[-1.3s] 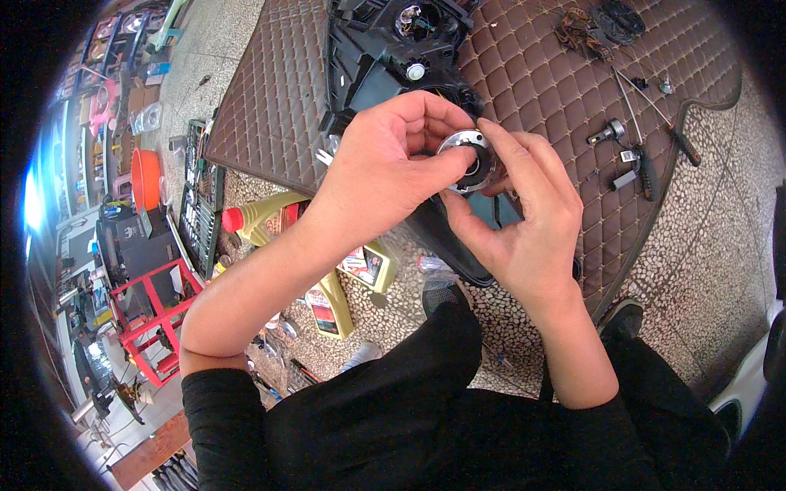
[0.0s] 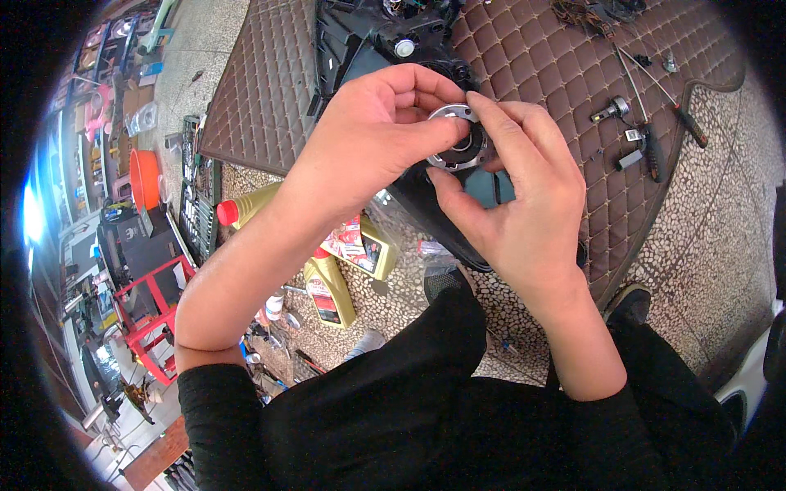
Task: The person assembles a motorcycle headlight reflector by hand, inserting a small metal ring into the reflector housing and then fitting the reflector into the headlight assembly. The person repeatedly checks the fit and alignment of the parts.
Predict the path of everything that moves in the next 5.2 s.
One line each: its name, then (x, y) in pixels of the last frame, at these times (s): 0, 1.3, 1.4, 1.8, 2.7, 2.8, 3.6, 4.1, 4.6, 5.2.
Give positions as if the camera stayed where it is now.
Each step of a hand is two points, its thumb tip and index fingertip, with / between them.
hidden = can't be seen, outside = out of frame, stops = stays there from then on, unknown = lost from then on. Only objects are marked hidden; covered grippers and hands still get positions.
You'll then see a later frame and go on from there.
silver metal mounting ring: (457, 137) (497, 127) (530, 120) (520, 145) (456, 137) (457, 137) (462, 156) (460, 142) (438, 123) (442, 139)
small black bulb adapter ring: (459, 136) (430, 155) (425, 142) (423, 144) (412, 137) (411, 136) (416, 139) (426, 142) (430, 138) (445, 142)
left hand: (465, 125)/(464, 98) (425, 163)/(430, 134) (422, 156)/(425, 123) (422, 166)/(426, 124) (411, 155)/(415, 117) (411, 154)/(416, 116) (419, 159)/(412, 120) (423, 162)/(421, 125) (434, 162)/(426, 118) (424, 173)/(432, 120)
right hand: (455, 169)/(474, 95) (486, 153)/(494, 100) (527, 142)/(525, 89) (487, 144)/(478, 139) (426, 136)/(430, 130) (428, 132)/(432, 127) (452, 121)/(440, 115) (437, 157)/(446, 116) (446, 129)/(425, 108) (419, 165)/(444, 112)

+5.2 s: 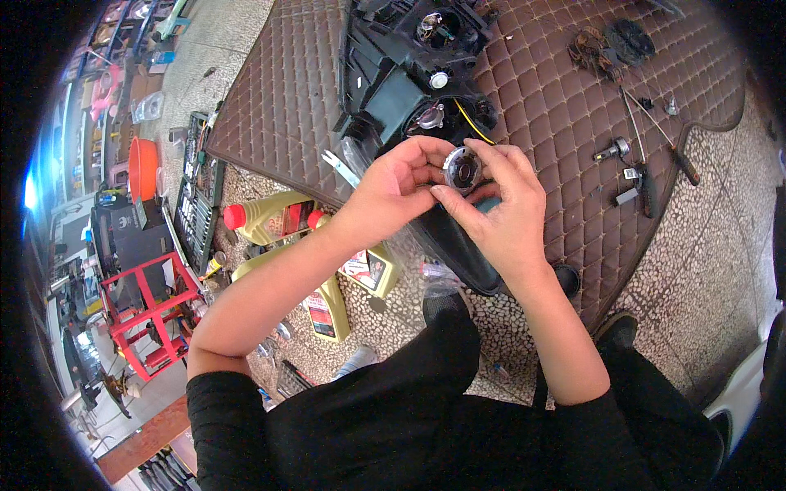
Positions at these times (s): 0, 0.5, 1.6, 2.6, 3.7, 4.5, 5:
left hand: (442, 199)/(454, 150) (422, 143)/(444, 144) (439, 175)/(447, 142) (441, 174)/(445, 137) (441, 166)/(446, 137) (431, 163)/(445, 129) (431, 164)/(445, 125)
right hand: (440, 192)/(467, 144) (437, 192)/(465, 141) (439, 178)/(477, 142) (435, 177)/(490, 138) (439, 175)/(485, 144) (433, 189)/(489, 130) (436, 188)/(489, 131)

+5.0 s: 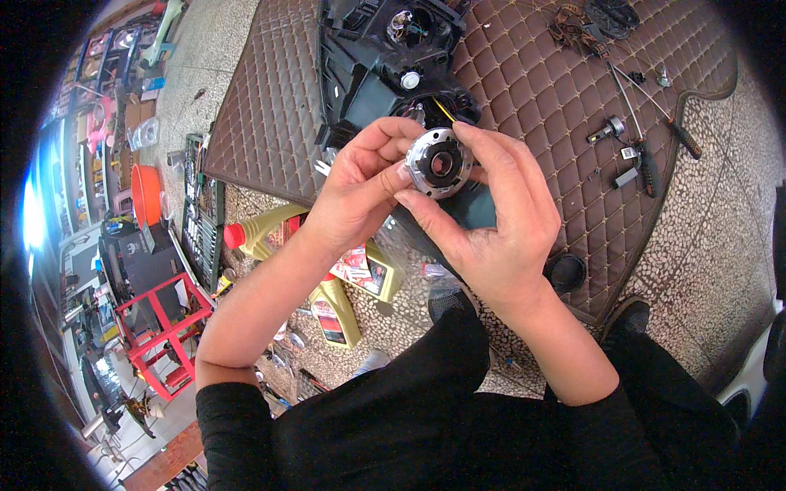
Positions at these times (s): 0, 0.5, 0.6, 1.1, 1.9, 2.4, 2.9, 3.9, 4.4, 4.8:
left hand: (407, 169)/(419, 127) (404, 164)/(419, 122) (405, 165)/(420, 123) (408, 167)/(420, 123) (402, 164)/(431, 128) (403, 157)/(429, 132) (399, 151)/(424, 134) stops

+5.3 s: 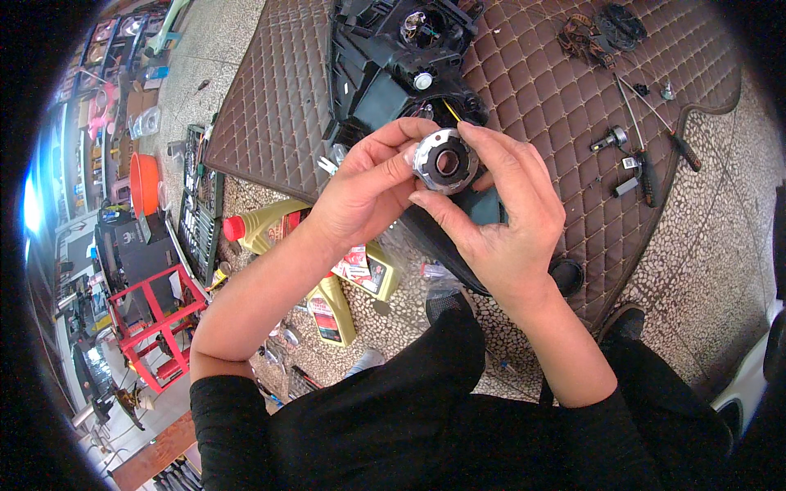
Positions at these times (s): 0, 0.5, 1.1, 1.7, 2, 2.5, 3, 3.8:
silver metal mounting ring: (445, 162) (446, 162) (444, 161) (445, 160) (444, 164) (445, 166) (446, 166) (426, 126)
small black bulb adapter ring: (447, 162) (450, 164) (448, 165) (448, 165) (448, 167) (448, 166) (442, 163) (405, 204)
left hand: (407, 152)/(436, 128) (411, 157)/(440, 128) (403, 141)/(441, 132) (410, 146)/(440, 131) (414, 160)/(443, 136) (416, 156)/(441, 135) (411, 153)/(435, 134) (380, 194)/(413, 181)
right hand: (425, 199)/(462, 128) (426, 197)/(462, 130) (426, 194)/(461, 131) (426, 193)/(465, 134) (431, 193)/(466, 128) (435, 190)/(460, 134) (437, 192)/(461, 134) (420, 144)/(436, 109)

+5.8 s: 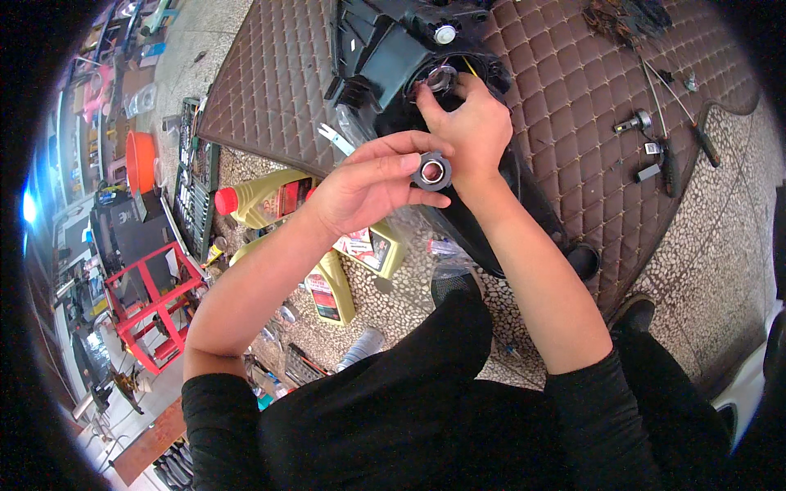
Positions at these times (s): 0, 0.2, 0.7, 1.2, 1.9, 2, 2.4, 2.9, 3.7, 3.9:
silver metal mounting ring: (440, 81) (440, 80) (440, 80) (440, 80) (439, 81) (439, 80) (447, 91) (470, 109) (445, 114) (446, 115)
small black bulb adapter ring: (431, 172) (434, 172) (435, 172) (434, 173) (425, 153) (424, 153) (426, 154) (412, 110) (441, 115) (445, 116)
left hand: (407, 156)/(445, 144) (409, 156)/(447, 144) (417, 157)/(454, 147) (415, 158)/(452, 148) (405, 155)/(438, 127) (407, 157)/(438, 127) (408, 162)/(434, 125) (402, 127)/(422, 85) (412, 106)/(440, 82) (415, 106)/(435, 85)
right hand: (419, 89)/(457, 84) (417, 89)/(453, 87) (415, 89)/(453, 84) (415, 95)/(450, 85) (415, 98)/(450, 82) (416, 98)/(450, 82) (423, 106)/(457, 93) (440, 133)/(486, 99) (419, 143)/(461, 100) (420, 142)/(463, 101)

